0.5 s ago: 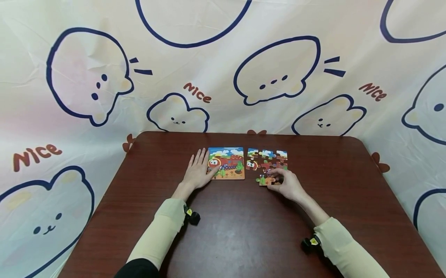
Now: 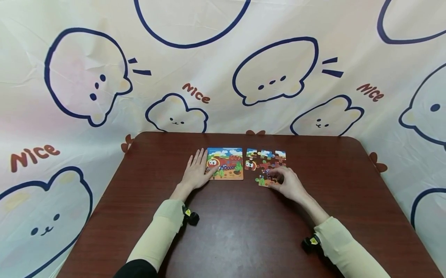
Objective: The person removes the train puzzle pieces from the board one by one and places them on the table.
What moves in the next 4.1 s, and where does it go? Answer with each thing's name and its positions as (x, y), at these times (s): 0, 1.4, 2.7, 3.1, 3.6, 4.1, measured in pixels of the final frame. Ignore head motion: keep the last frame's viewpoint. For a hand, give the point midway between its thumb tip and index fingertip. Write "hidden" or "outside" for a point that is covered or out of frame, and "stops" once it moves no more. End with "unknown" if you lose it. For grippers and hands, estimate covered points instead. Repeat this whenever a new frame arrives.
corner puzzle piece with green plant: (215, 175) (215, 173) (215, 172) (215, 171) (218, 170) (239, 172)
right hand: (264, 178) (216, 166) (210, 172) (211, 170) (216, 170) (235, 173)

